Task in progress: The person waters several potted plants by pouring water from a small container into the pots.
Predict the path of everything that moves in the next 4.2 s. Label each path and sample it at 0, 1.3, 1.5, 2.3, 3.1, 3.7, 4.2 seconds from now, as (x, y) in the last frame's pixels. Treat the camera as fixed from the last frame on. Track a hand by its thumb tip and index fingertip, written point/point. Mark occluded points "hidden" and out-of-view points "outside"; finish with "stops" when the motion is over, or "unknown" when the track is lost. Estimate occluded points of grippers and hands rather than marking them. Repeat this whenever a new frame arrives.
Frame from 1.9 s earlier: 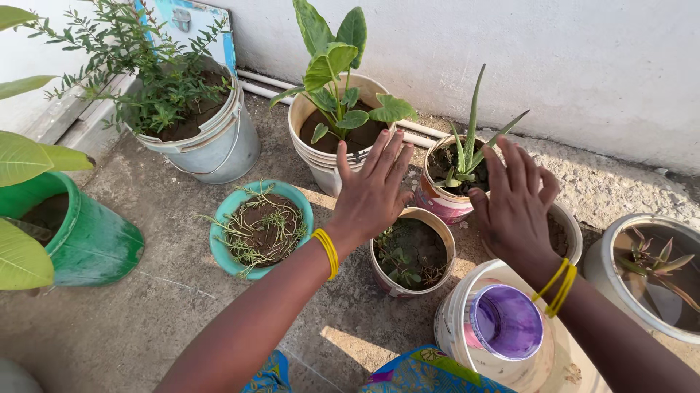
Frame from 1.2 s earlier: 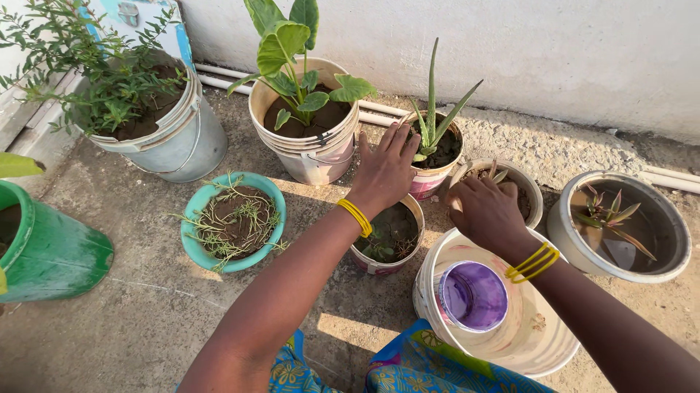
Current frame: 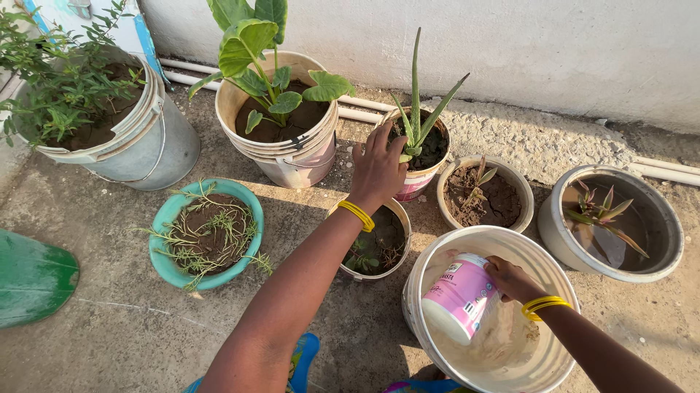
pink Berger paint container: (460, 297) (367, 53) (369, 60) (367, 61) (378, 54) (414, 61) (523, 86)
left hand: (405, 166)/(404, 139) (336, 76)/(355, 58) (341, 79)/(344, 61) (356, 91)/(338, 60) (379, 113)/(342, 55) (404, 118)/(371, 71) (470, 123)/(442, 77)
right hand: (484, 265)/(483, 263) outside (464, 23)/(443, 18) (463, 48)/(447, 37) (487, 25)/(469, 18) (508, 29)/(495, 23) (586, 46)/(573, 34)

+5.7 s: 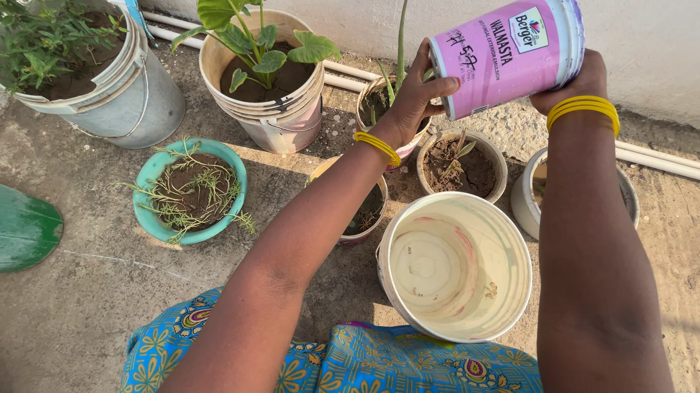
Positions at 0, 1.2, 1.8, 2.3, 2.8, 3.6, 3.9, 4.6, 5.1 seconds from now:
pink Berger paint container: (505, 55) (480, 61) (492, 45) (488, 49) (486, 51) (490, 46) (489, 47) (486, 49) (475, 53)
left hand: (455, 88)/(435, 35) (437, 77)/(434, 33) (444, 63)/(439, 17) (447, 63)/(438, 16) (445, 62)/(439, 23) (449, 60)/(435, 19) (447, 61)/(434, 20) (446, 63)/(431, 22) (438, 65)/(421, 25)
right hand: (566, 48)/(551, 29) (540, 67)/(528, 53) (552, 53)/(538, 33) (549, 55)/(534, 37) (543, 59)/(529, 43) (545, 54)/(533, 36) (547, 51)/(534, 31) (547, 45)/(533, 32) (535, 44)/(522, 33)

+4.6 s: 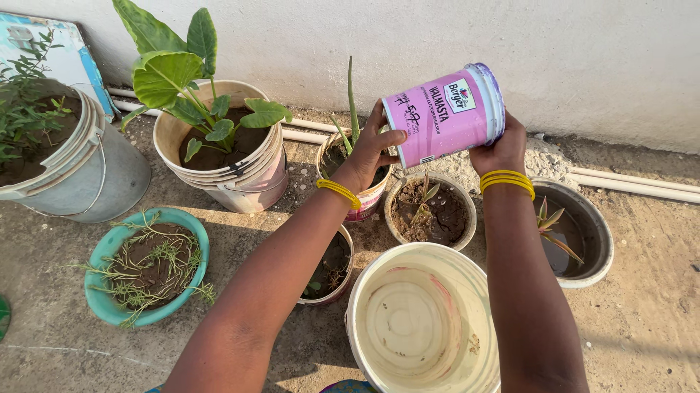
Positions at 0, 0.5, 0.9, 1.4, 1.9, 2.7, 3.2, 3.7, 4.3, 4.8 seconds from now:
pink Berger paint container: (443, 116) (434, 119) (433, 117) (434, 119) (434, 121) (438, 120) (437, 120) (437, 122) (434, 125) (430, 127)
left hand: (403, 136)/(389, 96) (397, 138)/(381, 99) (394, 139)/(380, 101) (396, 140)/(379, 103) (399, 140)/(380, 105) (403, 139)/(387, 108) (401, 138)/(388, 109) (402, 141)/(385, 110) (400, 142)/(386, 111) (396, 142)/(379, 110)
right hand: (500, 106)/(486, 95) (489, 106)/(476, 96) (489, 105)/(474, 94) (489, 109)/(473, 98) (492, 112)/(476, 102) (502, 111)/(481, 100) (501, 109)/(481, 99) (500, 113)/(480, 103) (497, 114)/(477, 105) (494, 114)/(476, 111)

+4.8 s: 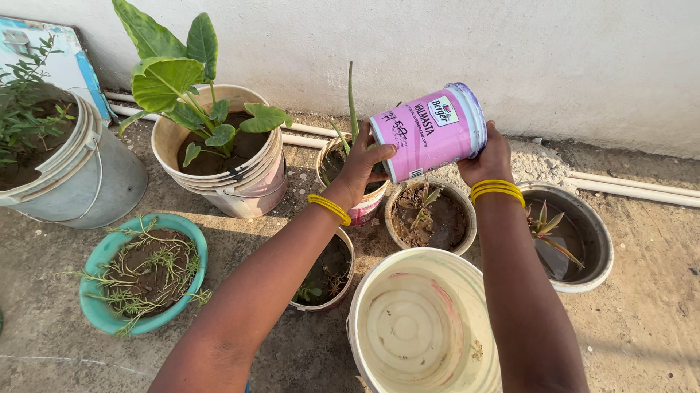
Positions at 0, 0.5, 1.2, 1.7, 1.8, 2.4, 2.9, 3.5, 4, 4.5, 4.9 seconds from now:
pink Berger paint container: (428, 133) (431, 135) (431, 133) (430, 137) (430, 137) (429, 138) (426, 139) (375, 148) (314, 179) (276, 205) (268, 206)
left hand: (394, 149)/(376, 116) (396, 150)/(381, 118) (397, 151)/(383, 117) (398, 152)/(384, 121) (397, 152)/(385, 122) (397, 152)/(382, 120) (393, 155)/(380, 125) (334, 172)/(332, 141) (263, 204)/(271, 171) (220, 229)/(238, 198) (214, 223)/(240, 207)
right hand: (491, 120)/(473, 116) (491, 124)/(474, 116) (495, 123)/(476, 118) (492, 126)/(474, 120) (492, 126)/(473, 121) (490, 128)/(473, 121) (488, 128)/(468, 123) (435, 127)/(421, 127) (365, 162)/(353, 162) (330, 190)/(316, 191) (329, 191)/(317, 195)

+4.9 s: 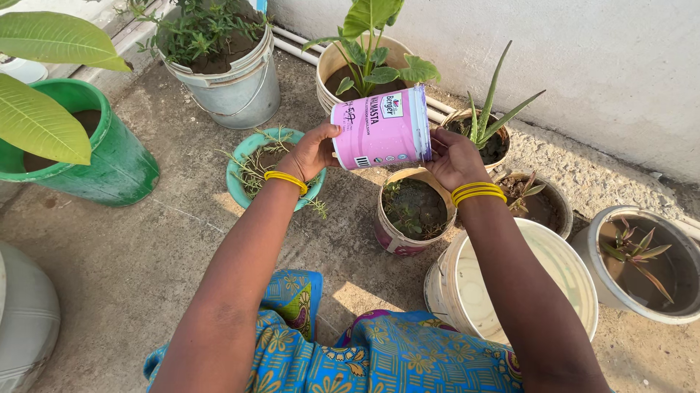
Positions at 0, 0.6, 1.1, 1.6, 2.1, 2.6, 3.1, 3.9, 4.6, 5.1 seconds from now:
left hand: (337, 127)/(353, 124) (340, 128)/(352, 110) (344, 116)/(359, 112) stops
right hand: (439, 132)/(426, 132) (442, 131)/(432, 134) (447, 124)/(437, 130) (440, 132)/(432, 139) (442, 136)/(429, 143) (442, 138)/(428, 146) stops

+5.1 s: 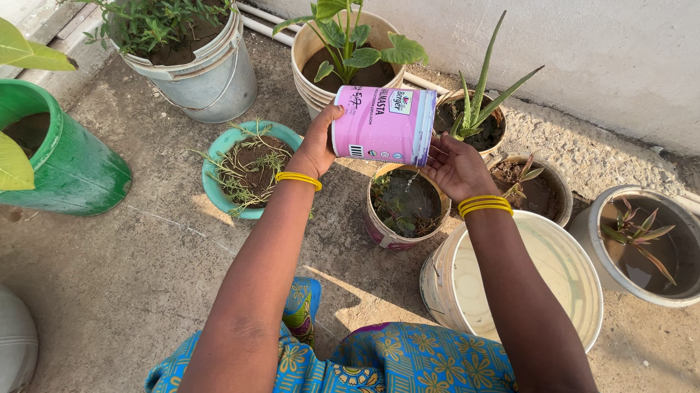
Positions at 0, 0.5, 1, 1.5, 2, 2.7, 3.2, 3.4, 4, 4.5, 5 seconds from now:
left hand: (340, 109)/(352, 101) (338, 108)/(353, 102) (338, 105)/(353, 100) (338, 106)/(353, 100) (335, 100)/(351, 98) (335, 99)/(351, 97) (337, 97)/(353, 96) (337, 98)/(354, 96) (339, 99)/(355, 98) (342, 98)/(358, 98) (331, 94)/(349, 95)

